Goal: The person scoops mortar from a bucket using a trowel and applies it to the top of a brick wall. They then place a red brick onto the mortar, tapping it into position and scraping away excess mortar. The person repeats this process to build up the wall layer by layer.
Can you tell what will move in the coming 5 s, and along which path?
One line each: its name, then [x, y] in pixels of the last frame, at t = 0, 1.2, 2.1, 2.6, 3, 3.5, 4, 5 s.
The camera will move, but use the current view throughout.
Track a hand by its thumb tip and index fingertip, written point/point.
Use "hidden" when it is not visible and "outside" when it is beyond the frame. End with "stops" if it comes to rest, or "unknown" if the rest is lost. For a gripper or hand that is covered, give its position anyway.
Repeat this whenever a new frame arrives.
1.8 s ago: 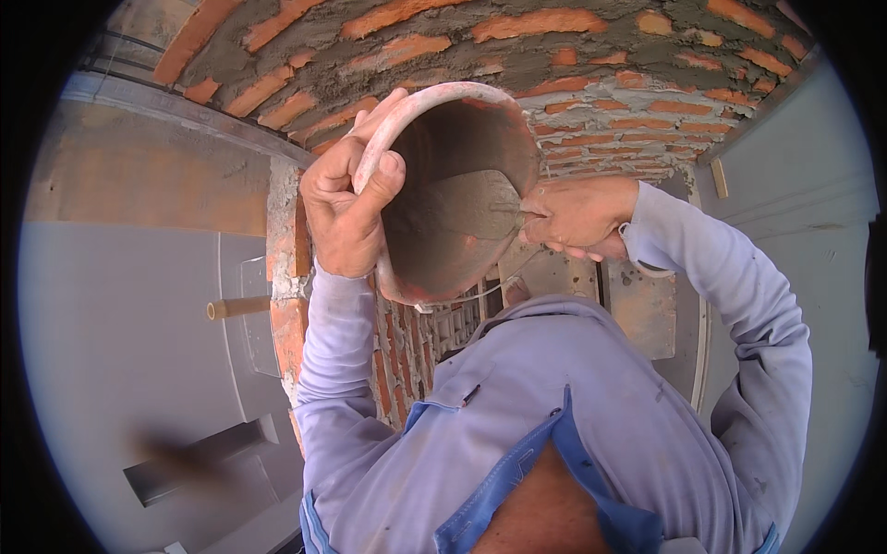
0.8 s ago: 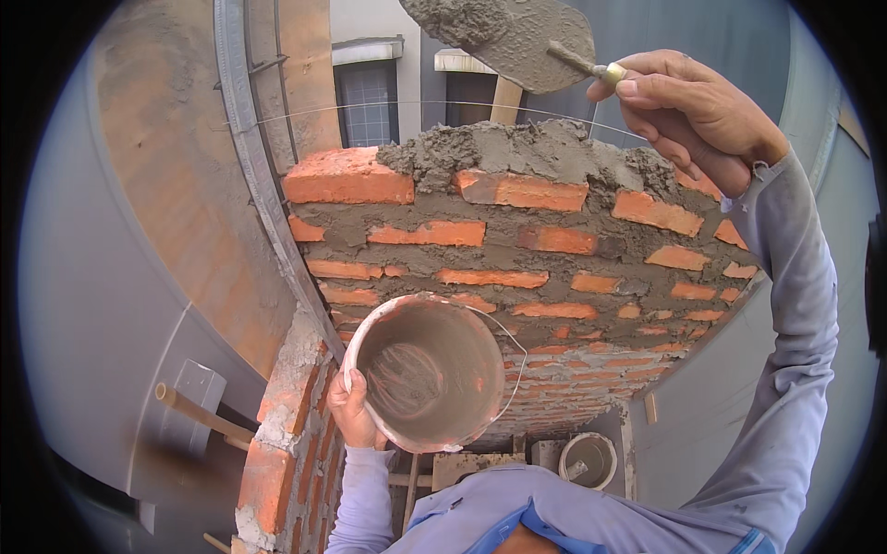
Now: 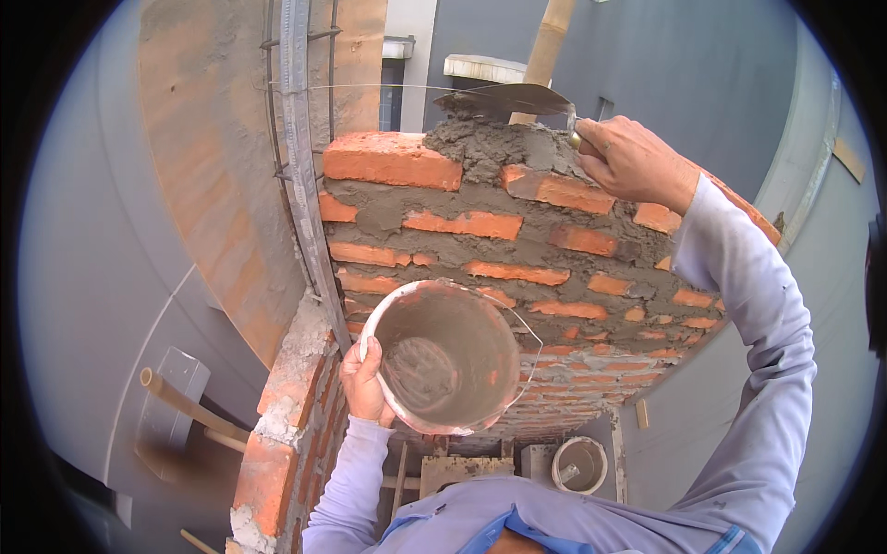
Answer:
red mortar bucket with wire handle: [441, 356] [392, 377] [533, 445] [536, 483] [458, 484] [393, 498] [401, 528] hidden
steel trowel with wooden handle: [538, 104] [438, 278] [531, 464] [530, 496] [480, 504] [542, 370] [486, 368] [391, 546]
left hand: [372, 345]/[381, 340] [327, 371]/[336, 360] [511, 400]/[497, 416] [550, 460]/[532, 465] [406, 483]/[408, 481] [353, 500]/[354, 497] [384, 549]/[374, 548] unknown
right hand: [588, 150]/[599, 146] [476, 348]/[478, 297] [565, 496]/[563, 472] [549, 509]/[549, 503] [539, 513]/[542, 502] [608, 364]/[585, 378] [524, 399]/[523, 394] [407, 525]/[408, 517]

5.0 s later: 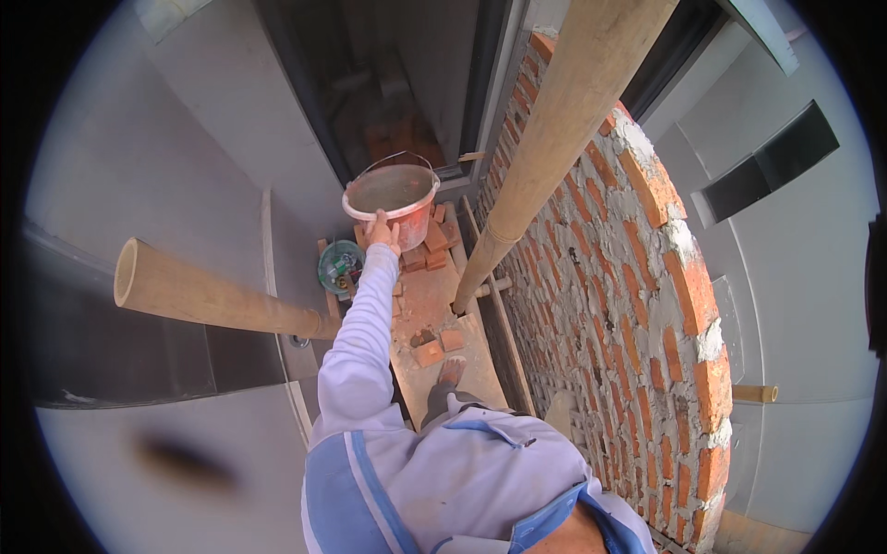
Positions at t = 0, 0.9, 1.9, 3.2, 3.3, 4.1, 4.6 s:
steel trowel with wooden handle: [560, 418] [550, 389] [416, 242] [439, 341] [410, 349] [366, 551] outside
red clay brick: hidden hidden hidden [432, 373] [413, 382] hidden hidden
left hand: [380, 211]/[378, 212] [454, 472]/[450, 474] unknown
right hand: [561, 451]/[559, 454] [560, 405]/[560, 406] [407, 265]/[417, 259] [431, 363]/[429, 374] [433, 377]/[431, 385] [398, 535]/[400, 527] outside

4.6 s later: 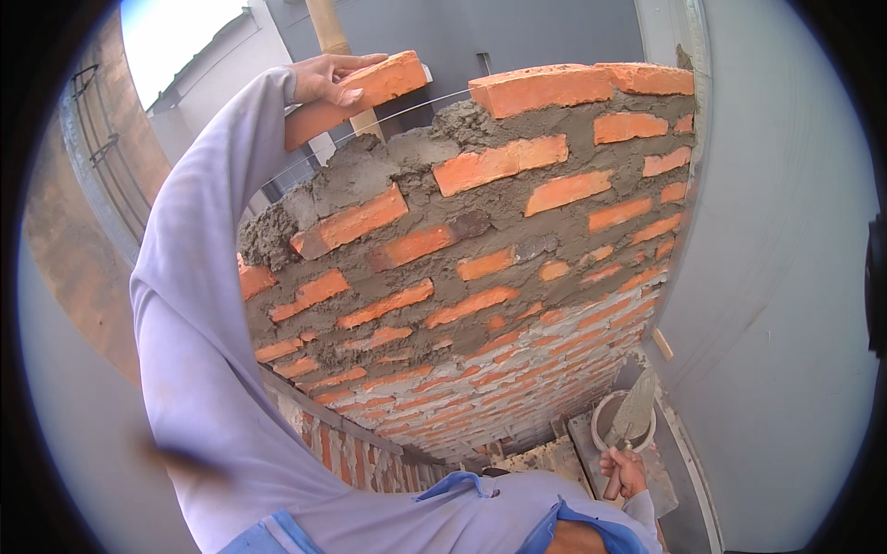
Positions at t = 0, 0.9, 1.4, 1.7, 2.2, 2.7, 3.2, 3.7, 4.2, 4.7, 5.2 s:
steel trowel with wooden handle: [625, 424] [611, 417] [607, 402] [622, 309] [546, 216] [402, 87] hidden hidden hidden hidden hidden
red clay brick: [356, 98] [382, 126] [381, 131] [378, 130] [407, 117] [389, 132] [381, 137] [376, 140] [381, 138] [386, 137] [377, 140]
left hand: [357, 103]/[384, 58] [379, 128]/[407, 89] [382, 121]/[403, 97] [366, 117]/[381, 100] [351, 163]/[396, 96] [340, 180]/[373, 111] [335, 185]/[327, 140] [341, 190]/[337, 145] [340, 184]/[330, 139] stops
right hand: [614, 450]/[608, 457] [599, 444]/[598, 452] [595, 438]/[594, 447] [635, 387]/[634, 368] [466, 22]/[501, 34] [431, 67]/[471, 74] [402, 54]/[429, 53] [396, 73]/[425, 72] [392, 80]/[424, 77] [386, 82]/[418, 77] [377, 86]/[411, 80]

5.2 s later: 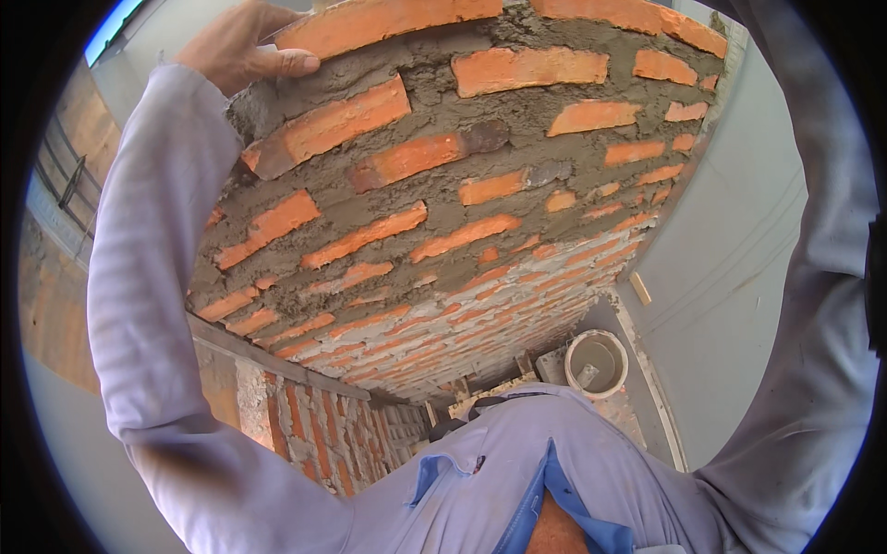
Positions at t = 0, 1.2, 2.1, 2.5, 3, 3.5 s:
steel trowel with wooden handle: hidden hidden [453, 252] [220, 237] [165, 345] [330, 177]
left hand: [319, 73]/[311, 29] [228, 26]/outside unknown
right hand: outside outside [551, 267]/[545, 267] [271, 177]/[342, 193] [208, 369]/[237, 353] [421, 168]/[479, 171]

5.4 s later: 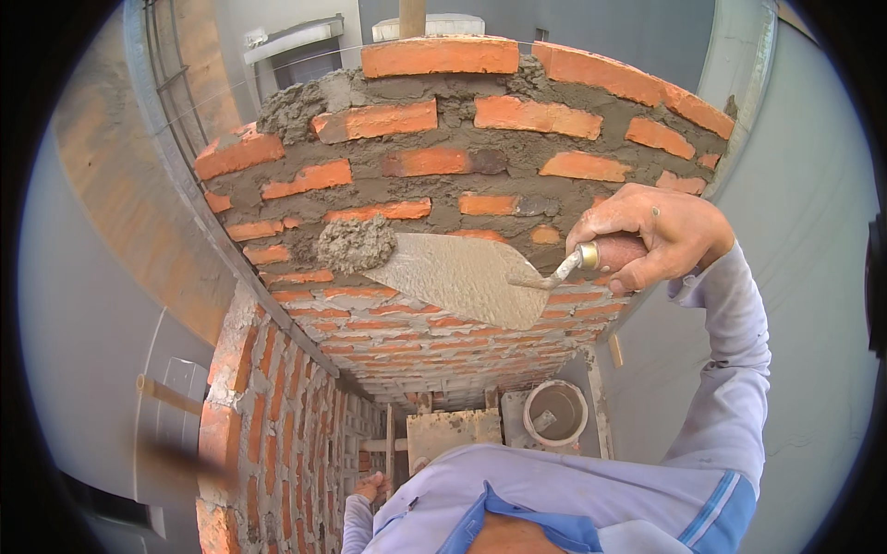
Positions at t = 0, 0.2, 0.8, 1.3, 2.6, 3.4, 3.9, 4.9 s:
steel trowel with wooden handle: [499, 281] [528, 346] [501, 148] [521, 169] [326, 166] [296, 88] [256, 104] [315, 133]
left hand: [380, 473]/[387, 479] [375, 488]/[383, 494] [364, 475]/[372, 480] [380, 501]/[384, 507] [337, 382]/[351, 383] [237, 191]/[234, 167] [268, 66]/[292, 94] [187, 118]/[224, 108]
right hand: [621, 296]/[577, 254] [638, 296]/[585, 281] [550, 196]/[558, 181] [568, 222]/[578, 207] [368, 148]/[412, 158] [297, 44]/[340, 21] [258, 69]/[295, 53] [346, 117]/[377, 117]

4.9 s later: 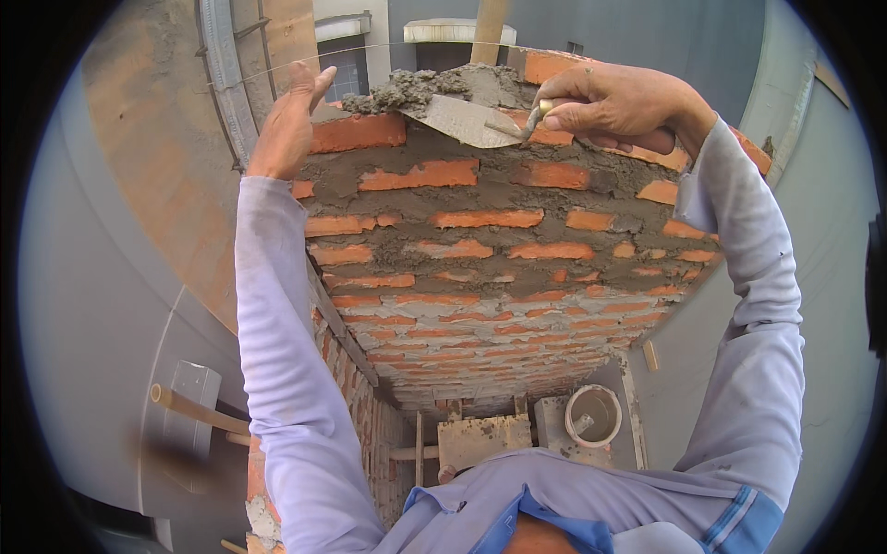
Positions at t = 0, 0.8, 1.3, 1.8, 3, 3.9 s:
steel trowel with wooden handle: [485, 126] [672, 308] [654, 174] [673, 169] [595, 181] [521, 209]
left hand: [300, 69]/[324, 75] [195, 95]/[243, 107] [596, 31]/[542, 27] [557, 77]/[558, 49] [532, 68]/[535, 45] [526, 67]/[542, 50]
right hand: [544, 122]/[552, 126] [723, 264]/[695, 266] [691, 208]/[697, 201] [699, 209]/[704, 208] [580, 211]/[566, 223] [509, 261]/[506, 268]

